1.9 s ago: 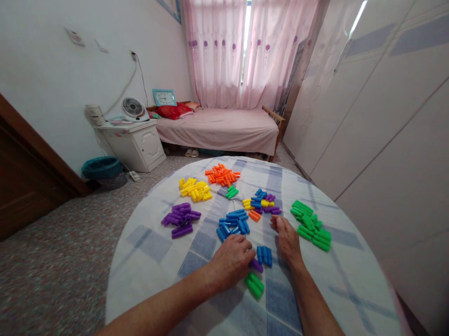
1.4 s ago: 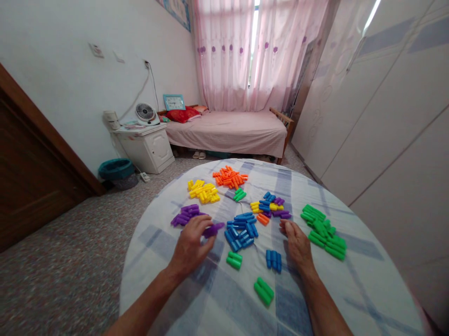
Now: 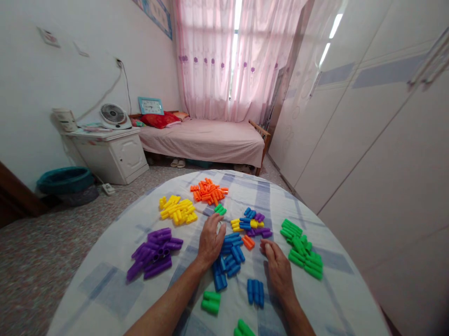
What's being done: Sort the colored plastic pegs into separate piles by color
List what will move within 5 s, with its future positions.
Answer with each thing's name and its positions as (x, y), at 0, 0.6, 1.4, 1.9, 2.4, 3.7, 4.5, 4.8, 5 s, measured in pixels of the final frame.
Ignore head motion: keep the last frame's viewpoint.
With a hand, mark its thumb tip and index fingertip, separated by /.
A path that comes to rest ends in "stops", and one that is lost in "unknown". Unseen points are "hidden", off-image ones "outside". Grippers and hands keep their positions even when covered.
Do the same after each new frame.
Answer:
yellow peg block: (236, 225) (236, 225) (236, 225) (238, 225) (182, 204) hidden hidden hidden hidden
yellow peg block: (257, 224) (257, 224) (257, 224) (257, 224) (257, 224) (258, 226) (197, 191) (189, 202) hidden
small green peg block: (219, 208) (224, 218) (229, 220) (227, 220) stops
green peg block: (222, 212) (226, 223) (231, 222) (229, 223) stops
left hand: (224, 224)/(226, 217) (221, 228)/(225, 221) (234, 225)/(236, 218) (237, 228)/(241, 215) (184, 202)/(184, 197) (256, 231)/(256, 226) (194, 195)/(195, 193) (193, 206)/(194, 202) (219, 225)/(220, 221)

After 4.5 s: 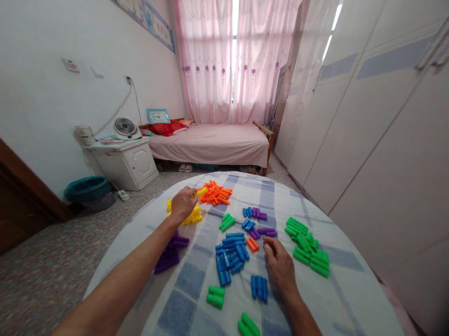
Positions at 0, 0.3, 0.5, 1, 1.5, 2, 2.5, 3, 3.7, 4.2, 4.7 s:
yellow peg block: (201, 192) (193, 203) hidden hidden hidden hidden hidden hidden hidden hidden hidden
small blue peg block: (248, 225) (248, 225) (248, 225) (248, 225) (247, 223) (280, 217) (294, 224) (300, 226) (300, 226) (300, 226) (296, 223)
small blue peg block: (248, 212) (248, 212) (248, 212) (248, 212) (248, 212) (248, 212) (248, 212) (246, 212) (315, 231) (268, 241) (262, 259)
left hand: (198, 197)/(199, 194) (198, 206)/(199, 203) (222, 224)/(223, 220) (223, 221)/(230, 220) (221, 221)/(230, 223) stops
right hand: (267, 245)/(263, 239) (267, 245)/(263, 239) (267, 245)/(263, 240) (266, 246)/(263, 241) (250, 231)/(248, 220) (276, 220)/(279, 213) (283, 219)/(286, 213) (244, 216)/(242, 207) (305, 229)/(310, 222) (273, 233)/(273, 220) (300, 226)/(299, 222)

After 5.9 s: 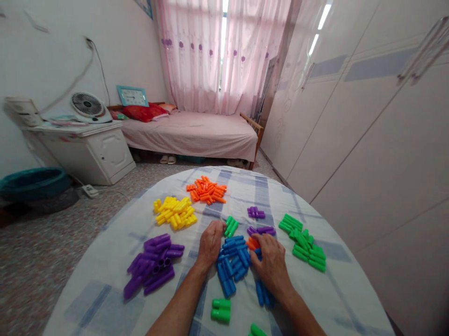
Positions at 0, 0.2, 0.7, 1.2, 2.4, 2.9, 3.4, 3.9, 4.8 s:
orange peg block: (253, 244) (253, 244) (253, 244) (256, 243) (219, 205) stops
small purple peg block: (252, 212) (252, 212) (252, 212) (252, 212) (259, 213) (248, 214) (144, 234) hidden hidden
purple peg block: (260, 215) (260, 215) (260, 215) (260, 215) (260, 215) (260, 215) (260, 215) (260, 215) (184, 228)
left hand: (221, 224)/(229, 228) (221, 223)/(229, 228) (226, 228)/(230, 225) (257, 247)/(254, 240) (258, 219)/(261, 210) (249, 219)/(250, 213) (152, 234)/(152, 228) (227, 216)/(228, 211) (192, 234)/(191, 217)
right hand: (253, 249)/(252, 236) (257, 250)/(251, 239) (267, 241)/(265, 233) (274, 241)/(271, 233) stops

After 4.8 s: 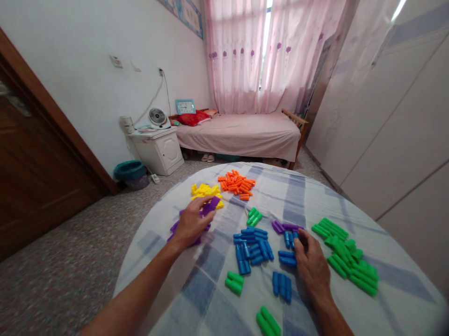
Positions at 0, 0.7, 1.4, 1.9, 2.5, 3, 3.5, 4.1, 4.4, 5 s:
bunch of purple pegs: (286, 227) (286, 227) (293, 228) (210, 208) (209, 219) (210, 215) (210, 215) (210, 215) (210, 215) hidden
green peg block: (255, 219) (255, 219) (255, 219) (255, 219) (255, 219) (255, 219) (255, 219) (255, 219) (255, 219) (250, 209)
left hand: (216, 211)/(216, 198) (264, 222)/(267, 214) (287, 227)/(287, 225) (207, 211)/(209, 209) (214, 218)/(217, 212) (239, 218)/(244, 217) (239, 217)/(243, 224) (239, 219)/(243, 222) (239, 220)/(244, 220) (238, 220)/(241, 214)
right hand: (298, 240)/(299, 230) (305, 238)/(302, 230) (303, 239)/(301, 229) (302, 239)/(301, 230) (302, 239)/(301, 231) (300, 242)/(302, 232) (250, 216)/(256, 207) (308, 218)/(304, 212) (275, 218)/(274, 211) (250, 216)/(252, 204)

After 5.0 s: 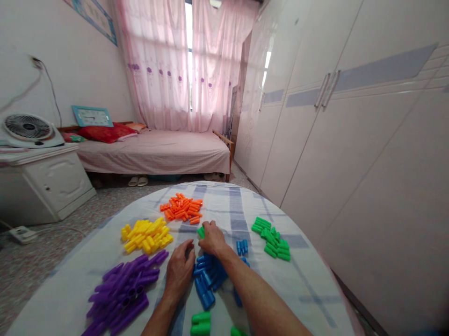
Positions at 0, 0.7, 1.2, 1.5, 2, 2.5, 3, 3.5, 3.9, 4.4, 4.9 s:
small blue peg block: (242, 246) (242, 246) (242, 246) (242, 246) (242, 246) (245, 248) (270, 265) (285, 269) stops
small blue peg block: (242, 264) (242, 264) (242, 264) (242, 264) (242, 264) (242, 264) (242, 264) (251, 260) (269, 262) (269, 262) (253, 249)
pile of green pegs: (272, 238) (270, 235) (255, 222) (251, 219) (255, 220) (255, 220) (255, 220) (255, 220) (255, 220) (243, 215) (242, 215)
right hand: (204, 240)/(204, 226) (269, 244)/(282, 229) (252, 230)/(264, 215) (249, 225)/(259, 212) (247, 264)/(244, 246) (246, 248)/(243, 244) (268, 250)/(265, 247) (250, 263)/(246, 259) (263, 226)/(268, 217) (246, 208)/(251, 205) (249, 250)/(248, 245)

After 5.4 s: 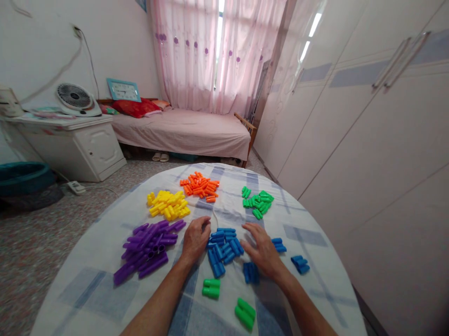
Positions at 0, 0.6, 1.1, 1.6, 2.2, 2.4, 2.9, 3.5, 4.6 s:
triple blue peg block: (250, 273) (250, 273) (250, 273) (250, 273) (250, 273) (250, 273) (272, 253) (280, 258) (280, 258)
long blue peg block: (226, 232) (238, 233) (285, 239) (290, 243) stops
blue peg block: (236, 246) (236, 246) (236, 246) (250, 251) (298, 241) (304, 243) stops
blue peg block: hidden (230, 256) (230, 256) (230, 256) (230, 256) (230, 256) (230, 256) (229, 256) (288, 234)
left hand: (208, 225)/(211, 219) (208, 224)/(211, 219) (208, 225)/(210, 219) (209, 225)/(211, 220) (209, 225)/(210, 219) (209, 225)/(210, 219) (209, 225)/(211, 219) (210, 226)/(211, 220) (217, 232)/(215, 221)
right hand: (245, 243)/(242, 228) (246, 238)/(240, 231) (292, 236)/(288, 230) (247, 254)/(240, 241) (289, 234)/(291, 227) (264, 258)/(256, 242) (275, 260)/(265, 250) (229, 265)/(224, 244) (225, 256)/(221, 241)

